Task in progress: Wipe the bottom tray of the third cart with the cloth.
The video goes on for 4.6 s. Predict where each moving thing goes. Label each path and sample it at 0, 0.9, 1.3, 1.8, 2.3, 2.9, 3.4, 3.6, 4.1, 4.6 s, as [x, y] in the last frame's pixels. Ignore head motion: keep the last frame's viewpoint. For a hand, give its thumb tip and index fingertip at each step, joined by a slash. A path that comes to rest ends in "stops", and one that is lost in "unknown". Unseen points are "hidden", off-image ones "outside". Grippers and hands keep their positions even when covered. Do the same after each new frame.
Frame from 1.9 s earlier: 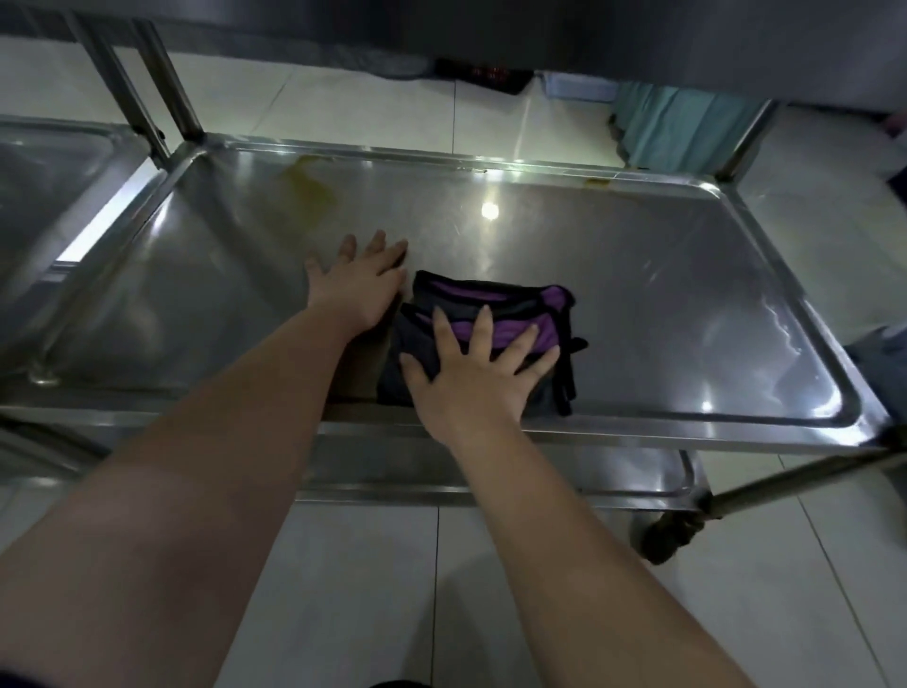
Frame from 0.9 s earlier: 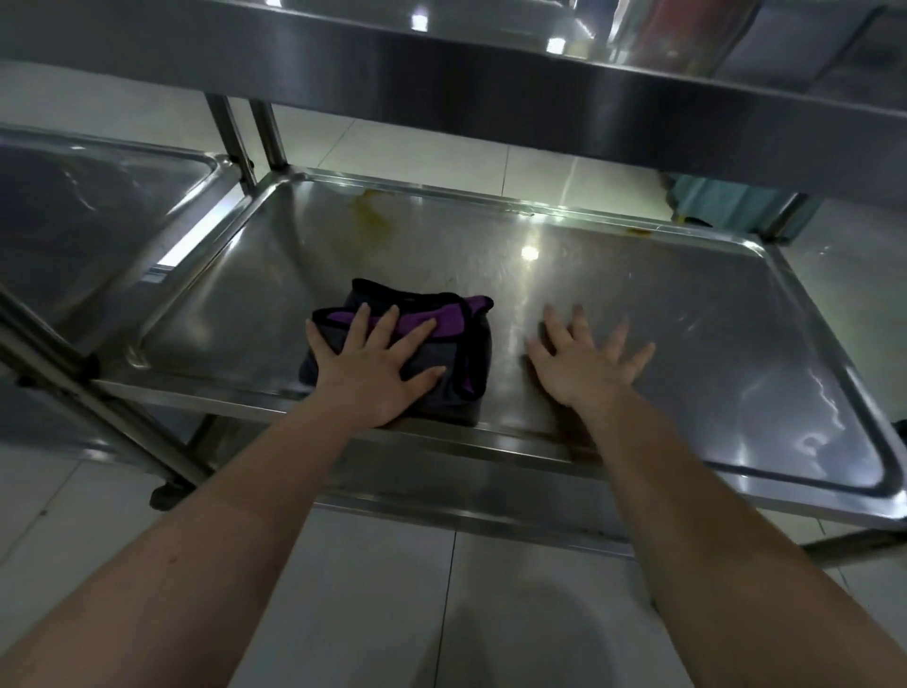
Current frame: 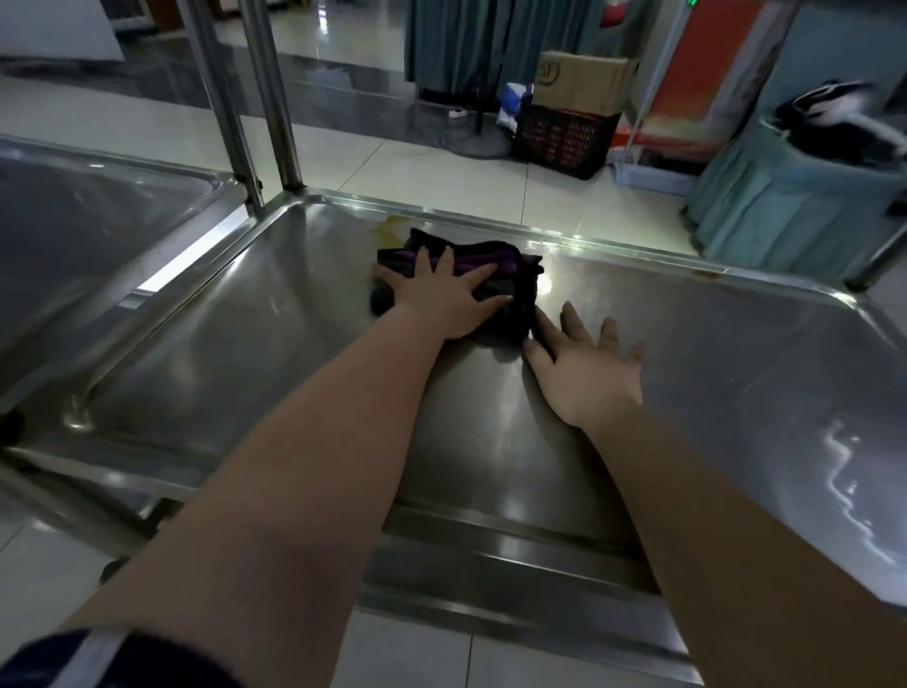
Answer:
dark grey and purple cloth: [456, 284] [362, 421] [252, 406] [285, 302] [248, 346] [250, 402] [398, 273] [412, 274] [405, 280] [403, 320]
left hand: [507, 298]/[490, 261] [452, 444]/[436, 364] [317, 434]/[314, 355] [337, 315]/[335, 268] [300, 373]/[310, 308] [332, 453]/[334, 371] [469, 288]/[447, 253] [475, 295]/[455, 259] [473, 308]/[455, 269] [479, 351]/[459, 306]
right hand: [530, 338]/[535, 302] [494, 363]/[487, 320] [418, 327]/[427, 294] [402, 341]/[416, 298] [403, 340]/[420, 297] [490, 337]/[499, 300] [495, 332]/[505, 296] stops

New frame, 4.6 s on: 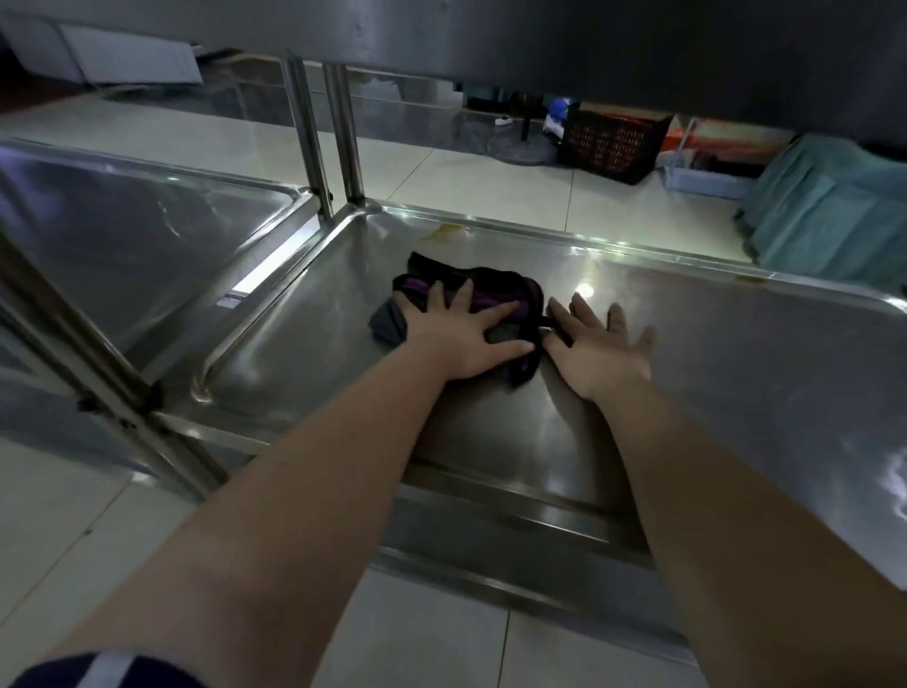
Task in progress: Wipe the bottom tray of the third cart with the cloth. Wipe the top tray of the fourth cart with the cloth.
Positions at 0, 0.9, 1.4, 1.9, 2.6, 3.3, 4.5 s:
dark grey and purple cloth: [459, 316] [303, 379] [436, 413] [357, 386] [534, 420] [547, 414] outside
left hand: [528, 346]/[509, 305] [358, 411]/[342, 346] [528, 458]/[494, 377] [418, 428]/[395, 354] [616, 452]/[580, 382] [493, 402]/[500, 386] outside
right hand: [543, 331]/[552, 298] [542, 336]/[552, 311] [578, 397]/[580, 356] [584, 405]/[582, 364] [668, 400]/[645, 363] [610, 339]/[614, 345] outside

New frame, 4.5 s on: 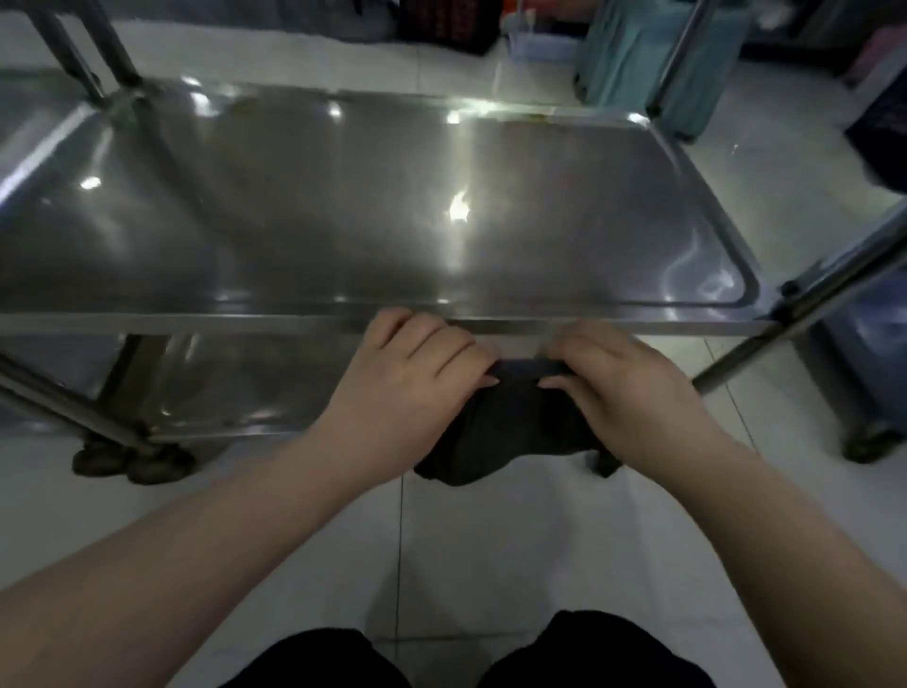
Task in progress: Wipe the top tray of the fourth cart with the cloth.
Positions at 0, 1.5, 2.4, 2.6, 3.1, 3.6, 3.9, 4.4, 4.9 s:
dark grey and purple cloth: [513, 417] [556, 383] [527, 352] [514, 303] [533, 362] [575, 301] [516, 307] [520, 353] [523, 355]
left hand: [484, 355]/[478, 349] [471, 360]/[466, 334] [467, 359]/[465, 333] [470, 357]/[465, 331] [468, 358]/[464, 331] [470, 354]/[465, 328] [467, 356]/[457, 328] [463, 356]/[458, 327] [416, 354]/[409, 327]
right hand: [547, 365]/[546, 364] [518, 387]/[529, 355] [487, 350]/[494, 324] [473, 304]/[482, 284] [496, 364]/[499, 336] [538, 302]/[549, 283] [477, 314]/[481, 293] [483, 361]/[491, 334] [488, 365]/[495, 334]

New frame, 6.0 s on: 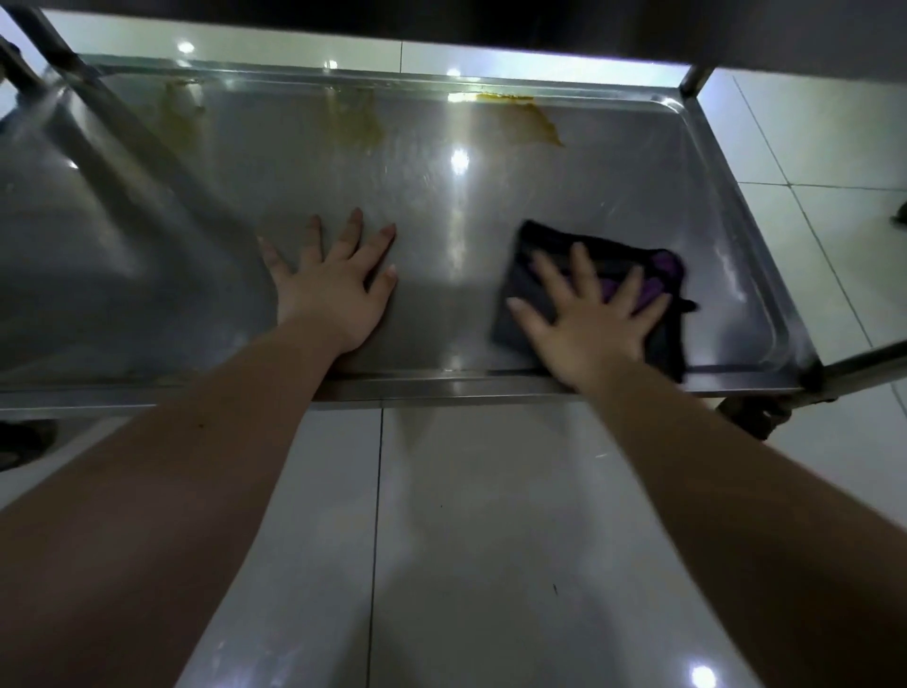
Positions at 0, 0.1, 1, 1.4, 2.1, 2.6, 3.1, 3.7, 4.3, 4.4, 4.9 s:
dark grey and purple cloth: [592, 304] [505, 304] [457, 181] [445, 293] [425, 307] [461, 306] [393, 317] [424, 235] [473, 184] [401, 177] [466, 178]
left hand: [391, 262]/[388, 220] [386, 262]/[387, 222] [332, 241]/[323, 197] [328, 243]/[320, 199] [325, 244]/[320, 200] [324, 243]/[319, 200] [221, 244]/[208, 199] [235, 244]/[225, 199] stops
right hand: [512, 296]/[542, 248] [425, 305]/[457, 251] [383, 189]/[408, 154] [374, 297]/[385, 243] [352, 322]/[372, 264] [383, 315]/[411, 259] [312, 337]/[340, 271] [345, 234]/[377, 195] [396, 174]/[432, 148] [319, 176]/[347, 142] [394, 173]/[433, 148]

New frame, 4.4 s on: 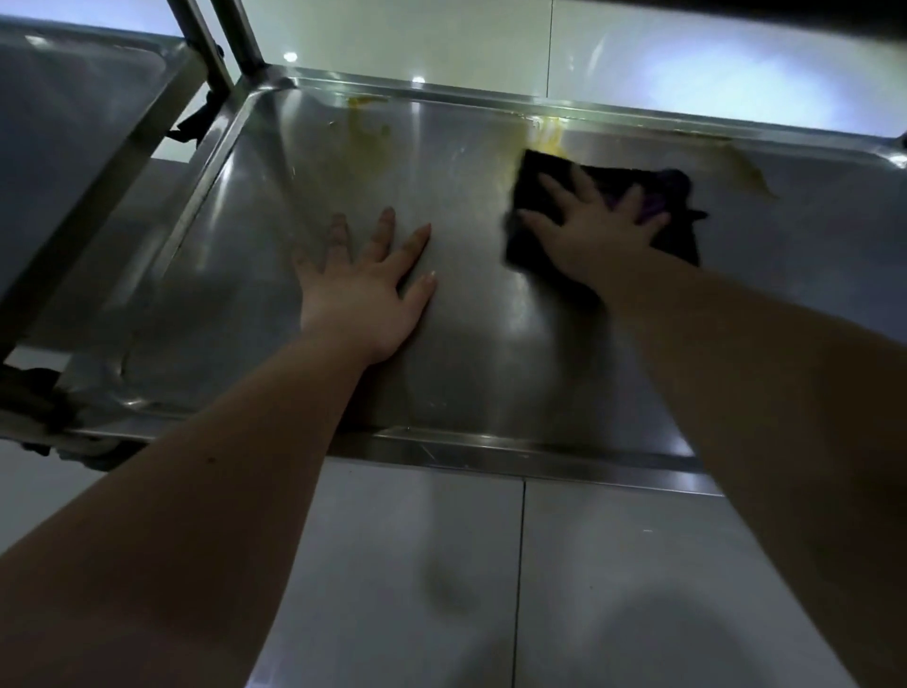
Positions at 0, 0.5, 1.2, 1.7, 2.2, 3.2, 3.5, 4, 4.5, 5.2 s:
dark grey and purple cloth: [602, 218] [675, 227] [643, 296] [729, 372] [505, 380] [361, 368] [345, 371] [352, 247] [301, 358] [355, 222]
left hand: [431, 272]/[422, 220] [436, 272]/[424, 221] [427, 275]/[423, 225] [424, 277]/[420, 229] [390, 262]/[403, 227] [416, 402]/[407, 316] [405, 409]/[394, 320] [428, 269]/[392, 198] [370, 397]/[352, 297] [443, 246]/[417, 188]
right hand: [518, 209]/[542, 174] [596, 213]/[631, 189] [563, 287]/[595, 246] [653, 355]/[683, 311] [410, 381]/[453, 316] [539, 399]/[553, 337] [469, 293]/[480, 242] [460, 313]/[473, 261] stops

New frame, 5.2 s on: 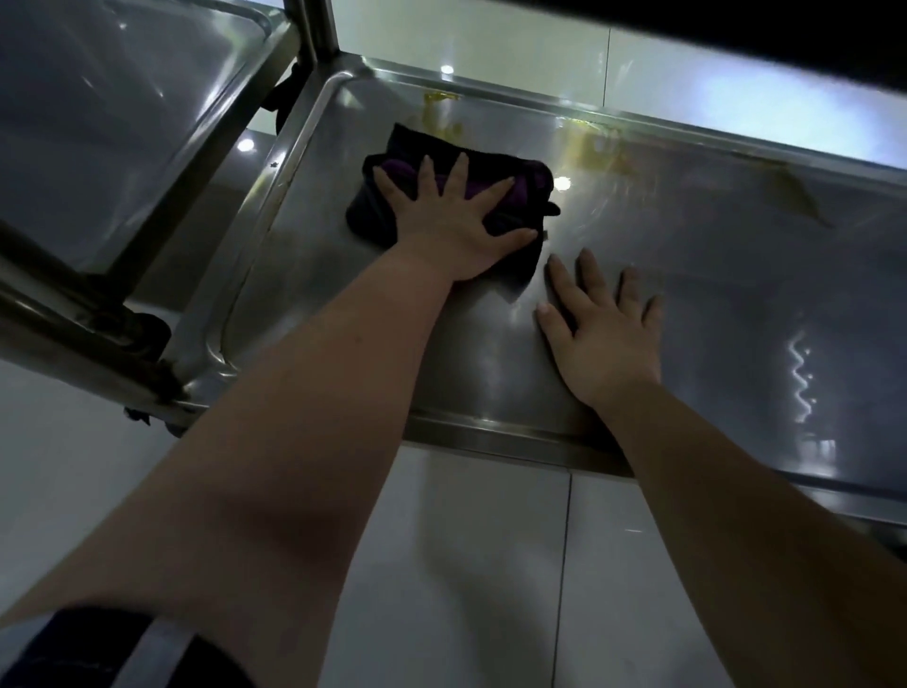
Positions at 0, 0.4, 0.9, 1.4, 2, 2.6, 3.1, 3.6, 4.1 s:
dark grey and purple cloth: [451, 203] [373, 338] [322, 350] [359, 223] [307, 354] [355, 185] [365, 190] [345, 203] [331, 314]
left hand: [536, 233]/[509, 177] [459, 382]/[434, 293] [399, 388]/[370, 299] [436, 253]/[412, 183] [392, 390]/[365, 302] [427, 213]/[403, 155] [446, 213]/[418, 157] [415, 226]/[386, 173] [405, 347]/[382, 266]
right hand: [545, 304]/[556, 256] [548, 308]/[558, 264] [456, 319]/[462, 265] [443, 337]/[455, 271] [443, 339]/[459, 272] [440, 333]/[458, 266] [544, 324]/[564, 268] [546, 325]/[570, 269] [545, 328]/[570, 273]

